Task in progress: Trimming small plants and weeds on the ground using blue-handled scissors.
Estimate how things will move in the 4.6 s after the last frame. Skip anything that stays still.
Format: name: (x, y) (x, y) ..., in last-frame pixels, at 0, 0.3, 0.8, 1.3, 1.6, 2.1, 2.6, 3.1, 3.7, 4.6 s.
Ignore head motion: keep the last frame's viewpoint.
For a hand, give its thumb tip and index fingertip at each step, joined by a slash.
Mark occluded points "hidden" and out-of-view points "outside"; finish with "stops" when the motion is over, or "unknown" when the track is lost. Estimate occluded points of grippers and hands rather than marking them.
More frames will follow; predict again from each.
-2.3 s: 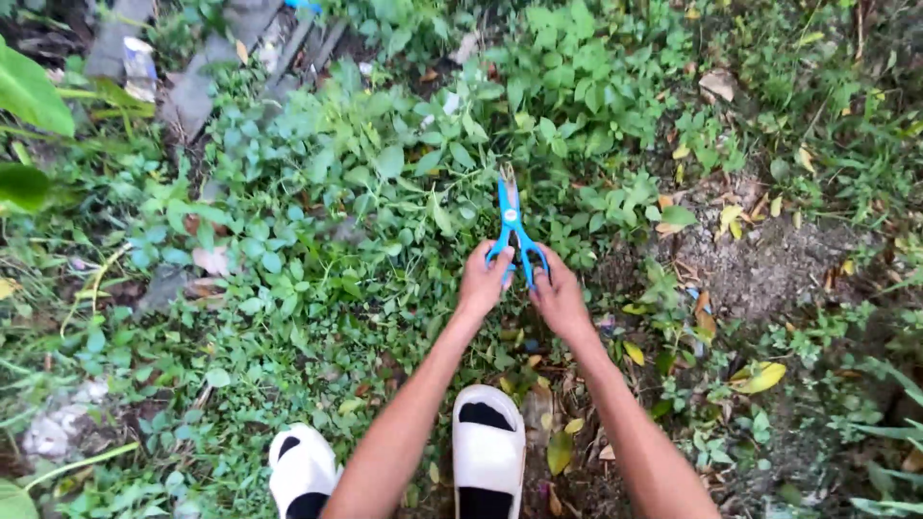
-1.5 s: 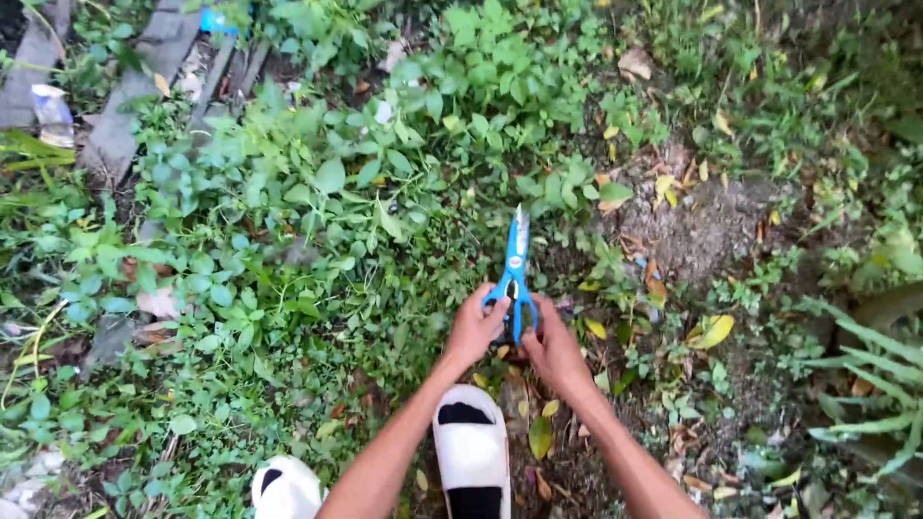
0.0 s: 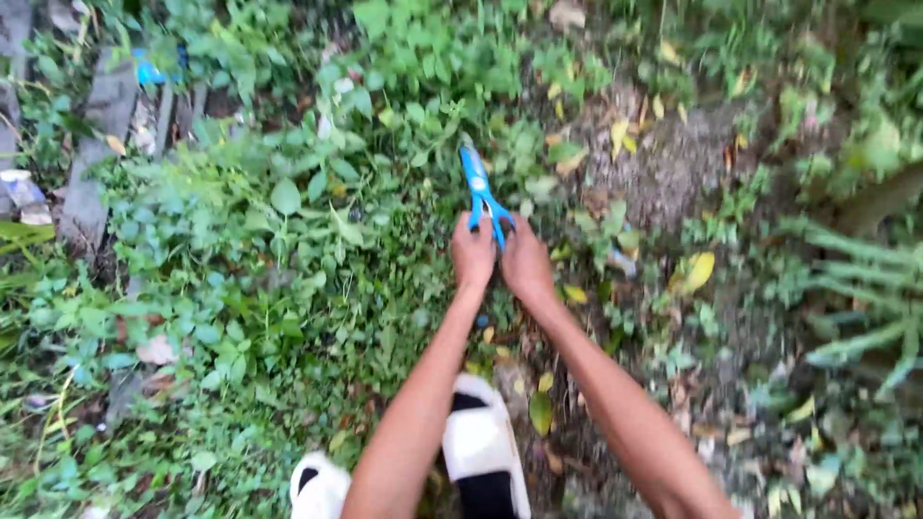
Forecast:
blue-handled scissors: (479, 189) (513, 222) (493, 186) (493, 206) (496, 185) (458, 181) (417, 187) (420, 255) (339, 273) (276, 240)
left hand: (483, 210)/(481, 216) (490, 253)/(487, 257) (495, 229)/(496, 232) (490, 242)/(488, 249) (473, 216)/(473, 219) (465, 203)/(469, 209) (441, 223)/(445, 231) (402, 282)/(405, 293) (361, 292)/(368, 297) (287, 261)/(302, 269)
right hand: (520, 222)/(518, 209) (576, 251)/(554, 224) (534, 247)/(528, 214) (541, 216)/(542, 224) (557, 215)/(548, 209) (499, 200)/(494, 188) (465, 208)/(459, 202) (469, 245)/(465, 249) (392, 284)/(379, 274) (318, 285)/(310, 269)

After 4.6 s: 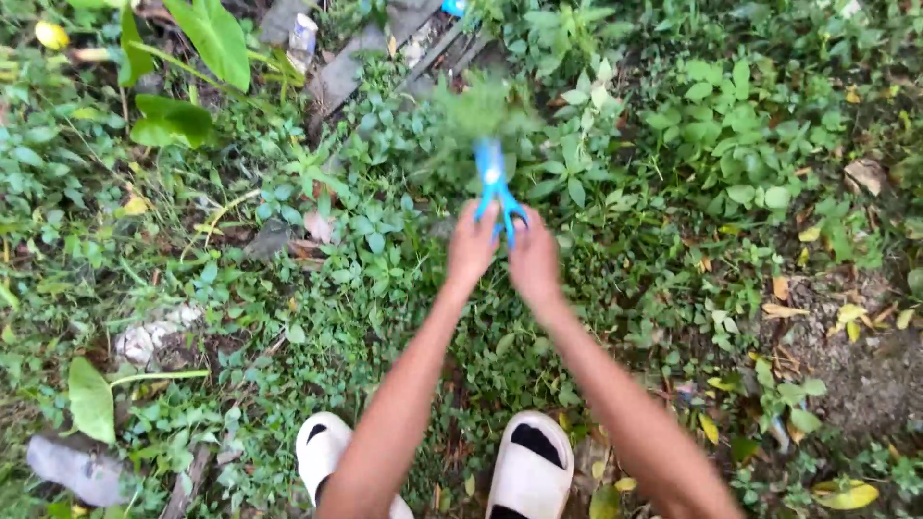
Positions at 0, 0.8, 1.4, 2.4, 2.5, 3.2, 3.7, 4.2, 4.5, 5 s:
blue-handled scissors: (493, 182) (499, 188) (494, 190) (585, 210) (580, 218) (538, 222) (454, 227) (438, 227) (474, 265) (459, 267)
left hand: (494, 205)/(497, 217) (499, 207)/(497, 216) (493, 211)/(493, 211) (557, 241)/(554, 247) (554, 246)/(550, 254) (519, 256)/(516, 266) (457, 258)/(460, 263) (445, 257)/(455, 264) (452, 303)/(450, 310) (472, 303)/(471, 304)
right hand: (507, 238)/(504, 221) (533, 225)/(530, 227) (521, 213)/(522, 219) (651, 243)/(639, 242) (646, 243)/(630, 237) (592, 240)/(581, 226) (490, 257)/(485, 252) (467, 247)/(469, 241) (516, 255)/(513, 260) (483, 290)/(473, 288)

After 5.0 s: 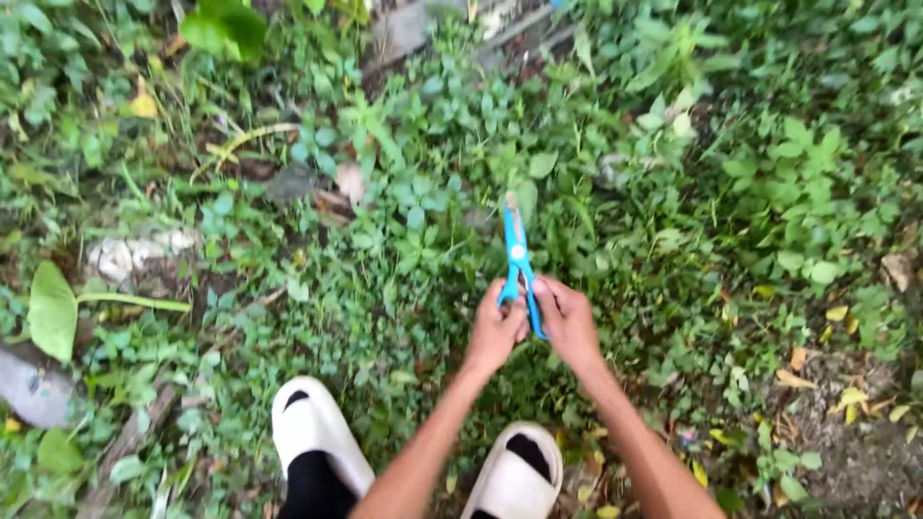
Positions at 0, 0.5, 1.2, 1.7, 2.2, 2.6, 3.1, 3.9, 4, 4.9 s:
blue-handled scissors: (518, 257) (532, 254) (562, 258) (557, 250) (522, 308) (462, 272) (435, 224) (449, 262) (457, 280) (470, 262)
left hand: (522, 296)/(520, 296) (531, 284)/(528, 281) (557, 285)/(556, 294) (553, 270)/(547, 273) (496, 330)/(499, 341) (457, 297)/(461, 301) (432, 245)/(435, 253) (441, 295)/(440, 304) (432, 303)/(431, 310) (449, 278)/(445, 293)
right hand: (538, 286)/(526, 281) (548, 276)/(546, 273) (576, 278)/(567, 280) (575, 262)/(571, 272) (553, 318)/(549, 333) (488, 288)/(487, 301) (450, 238)/(452, 254) (477, 279)/(474, 293) (491, 281)/(490, 298) (503, 269)/(506, 288)

